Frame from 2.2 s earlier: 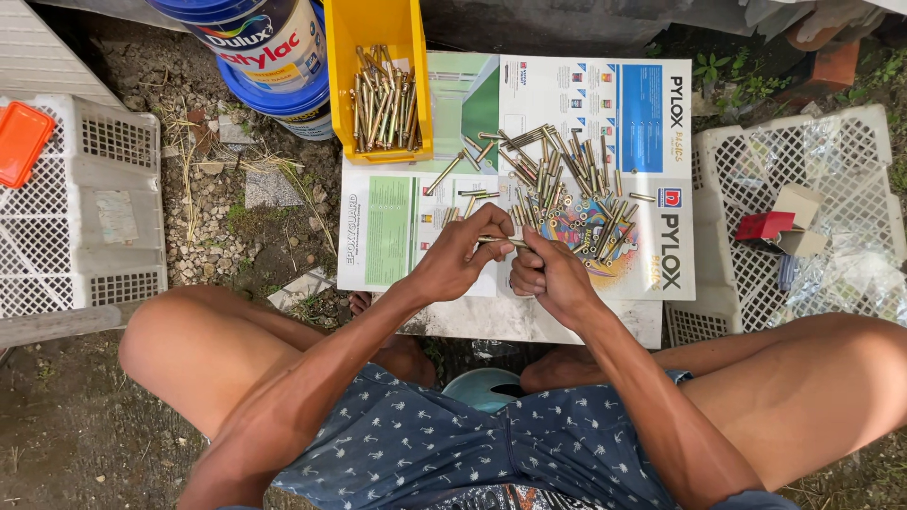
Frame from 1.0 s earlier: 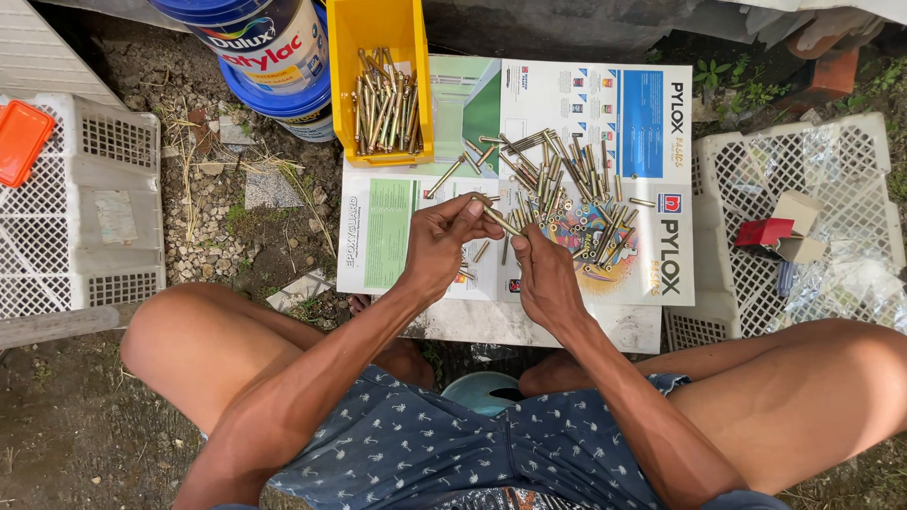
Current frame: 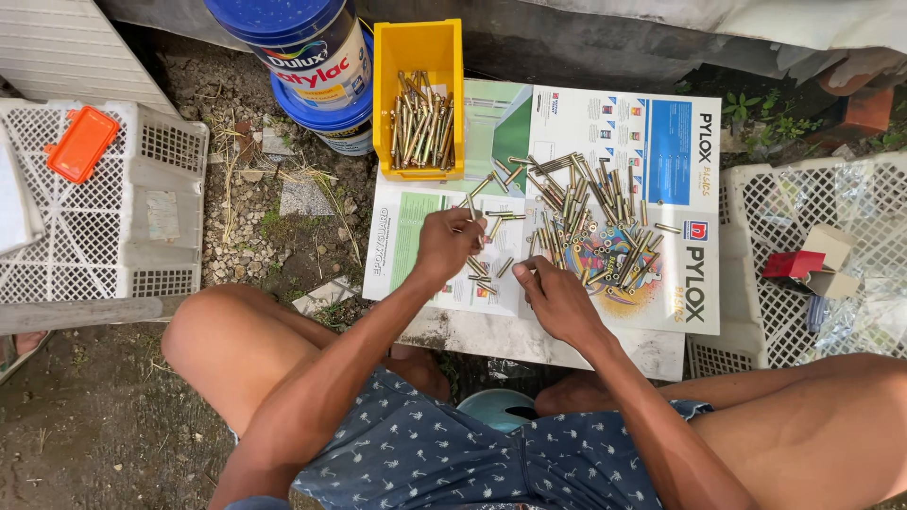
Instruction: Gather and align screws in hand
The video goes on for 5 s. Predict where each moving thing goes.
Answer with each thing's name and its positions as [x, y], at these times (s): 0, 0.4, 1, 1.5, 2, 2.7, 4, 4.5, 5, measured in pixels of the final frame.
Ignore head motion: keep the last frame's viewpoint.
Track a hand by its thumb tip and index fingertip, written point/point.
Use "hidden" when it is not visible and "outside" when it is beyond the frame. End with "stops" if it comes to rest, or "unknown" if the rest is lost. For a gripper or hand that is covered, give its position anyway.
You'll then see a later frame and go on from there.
brass anchor bolt: [473, 217] [414, 134] hidden hidden hidden hidden hidden hidden hidden
left hand: [484, 223]/[480, 218] [424, 135]/[411, 121] [469, 242]/[480, 231] [495, 243]/[499, 236] [499, 253]/[501, 244] [486, 240]/[488, 231] [491, 242]/[493, 233] [490, 250]/[491, 235] [489, 252]/[489, 237]
right hand: [520, 264]/[521, 279] [534, 274]/[539, 273] [605, 241]/[599, 240] [585, 251]/[582, 246] [556, 271]/[567, 260] [565, 251]/[570, 241] [600, 208]/[598, 199] [578, 208]/[593, 180] [576, 214]/[587, 210]

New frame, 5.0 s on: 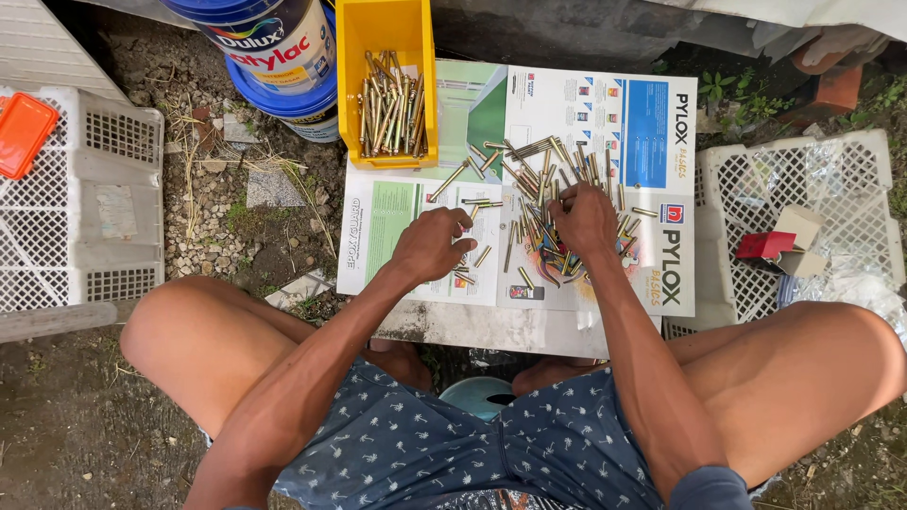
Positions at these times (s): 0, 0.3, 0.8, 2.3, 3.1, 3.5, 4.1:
short brass sleeve: hidden hidden hidden hidden hidden [612, 210] [565, 215]
left hand: [466, 244]/[466, 228] [465, 244]/[465, 228] [468, 240]/[470, 228] [485, 236]/[491, 231] stops
right hand: [554, 201]/[566, 196] [546, 209]/[553, 207] [560, 224]/[563, 224] [604, 233]/[603, 223] [611, 210]/[618, 203] [617, 210]/[616, 206] [560, 217]/[561, 206]

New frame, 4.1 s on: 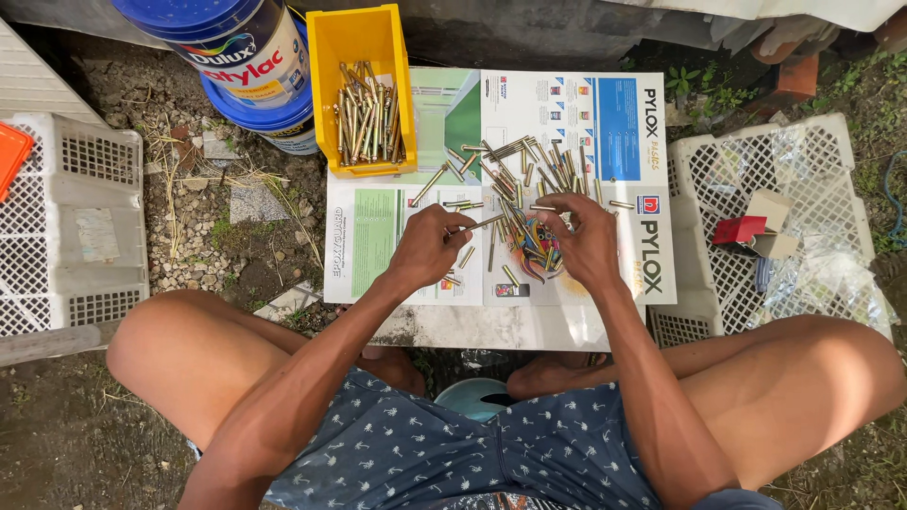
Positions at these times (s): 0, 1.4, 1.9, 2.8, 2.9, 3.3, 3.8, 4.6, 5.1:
long threaded anchor bolt: [485, 222] [488, 234] [491, 241] [497, 220] [500, 222] [500, 224] [497, 224] [492, 234] [478, 250]
short brass sleeve: [543, 210] [533, 232] [531, 242] [545, 220] [548, 211] [541, 210] [536, 210] [499, 232] hidden
left hand: [463, 234]/[471, 224] [469, 241]/[483, 224] [478, 244]/[488, 227] [477, 235]/[478, 220] [481, 238]/[481, 223] [481, 239]/[482, 223] [480, 239]/[482, 224] [486, 242]/[490, 231] [475, 245]/[480, 241]
right hand: [538, 212]/[538, 201] [510, 235]/[507, 221] [507, 240]/[505, 238] [555, 205]/[545, 191] [560, 196]/[556, 184] [555, 197]/[555, 188] [555, 196]/[553, 189] [510, 224]/[522, 218] [484, 244]/[486, 242]

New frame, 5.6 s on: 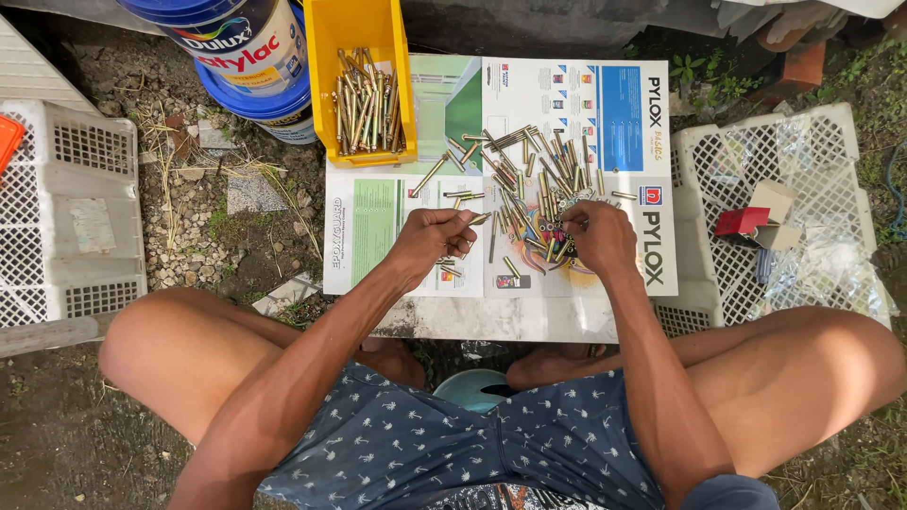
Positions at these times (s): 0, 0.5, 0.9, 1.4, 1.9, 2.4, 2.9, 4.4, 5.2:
long threaded anchor bolt: [476, 221] [479, 221] [487, 226] [489, 229] [486, 232] [481, 225] [485, 229] [485, 239] [488, 244]
left hand: [469, 214]/[477, 221] [477, 219]/[481, 221] [481, 227]/[483, 223] [484, 229]/[488, 225] [489, 233]/[487, 230] [483, 222]/[485, 224] [485, 224]/[484, 229] [482, 234]/[486, 239] [487, 238]/[491, 246]
right hand: [569, 226]/[566, 220] [551, 226]/[554, 221] [507, 226]/[506, 216] [502, 228]/[496, 217] [511, 230]/[507, 214] [545, 227]/[538, 220] [494, 236]/[498, 212] [502, 227]/[497, 238] [491, 252]/[501, 243]

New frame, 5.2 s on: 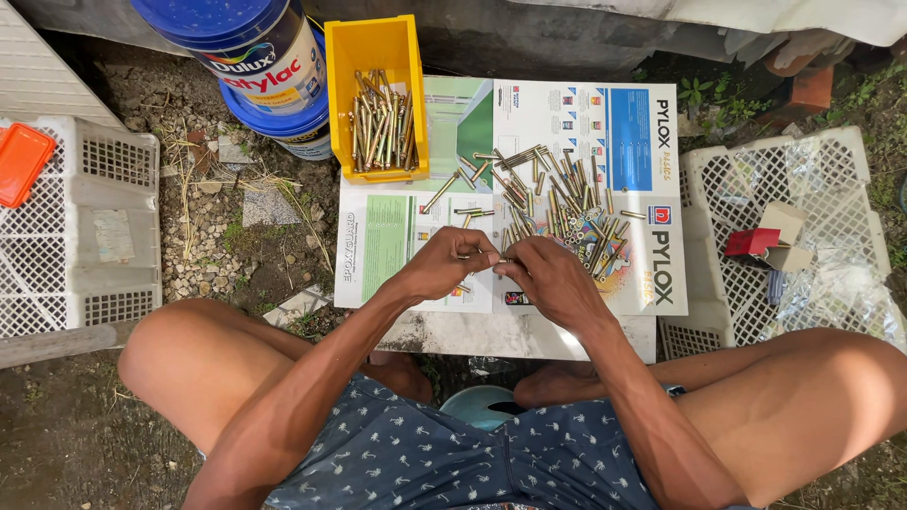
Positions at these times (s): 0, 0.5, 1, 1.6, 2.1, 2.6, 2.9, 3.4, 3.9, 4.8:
long threaded anchor bolt: [497, 261] [495, 259] [495, 261] [499, 271] [499, 249] [502, 248] [494, 245] [497, 235] [495, 237] [486, 248]
left hand: [497, 255]/[500, 263] [501, 256]/[501, 265] [497, 257]/[497, 267] [494, 265]/[490, 272] [491, 235]/[495, 244] [490, 245]/[490, 240] [491, 247]/[494, 241] [469, 214]/[477, 212] [470, 216]/[480, 217] [464, 221]/[474, 221]
right hand: [500, 268]/[511, 259] [505, 262]/[511, 275] [502, 265]/[510, 278] [509, 250]/[507, 295] [518, 251]/[520, 263] [513, 256]/[519, 255] [524, 249]/[521, 269] [514, 249]/[516, 251] [515, 251]/[510, 254] [510, 251]/[497, 279]

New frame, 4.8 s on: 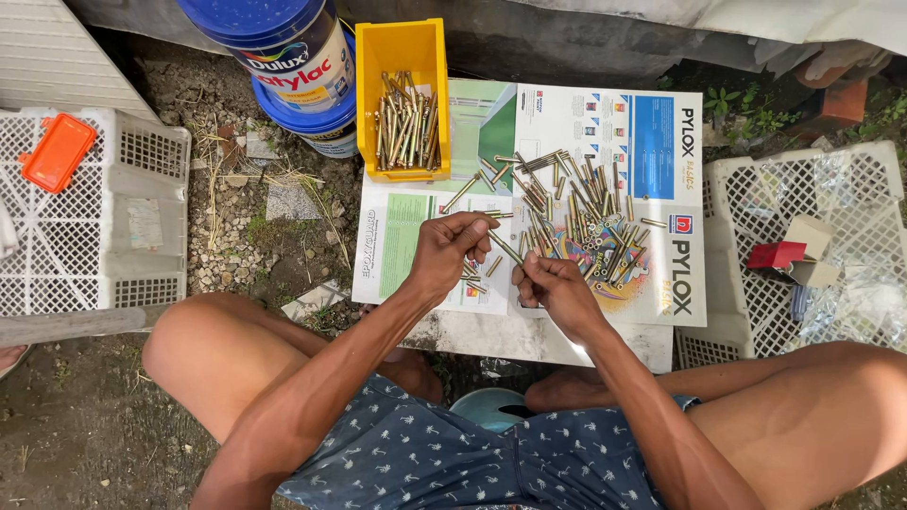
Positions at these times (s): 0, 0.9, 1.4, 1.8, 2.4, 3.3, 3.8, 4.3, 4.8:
long threaded anchor bolt: [506, 249] [480, 250] [387, 129] [396, 143] hidden hidden hidden hidden hidden
left hand: [485, 222]/[495, 222] [484, 250]/[469, 233] [398, 131]/[386, 122] [407, 138]/[411, 132] [455, 281]/[462, 267] [502, 257]/[493, 259] [504, 219]/[503, 209] [502, 214]/[506, 207] [486, 219]/[484, 211]
right hand: [529, 254]/[515, 281] [490, 274]/[495, 284] [517, 280]/[518, 276] [546, 269]/[547, 262] [581, 258]/[582, 249] [584, 249]/[584, 242] [532, 265]/[519, 261] [537, 240]/[534, 236] [556, 250]/[554, 243]

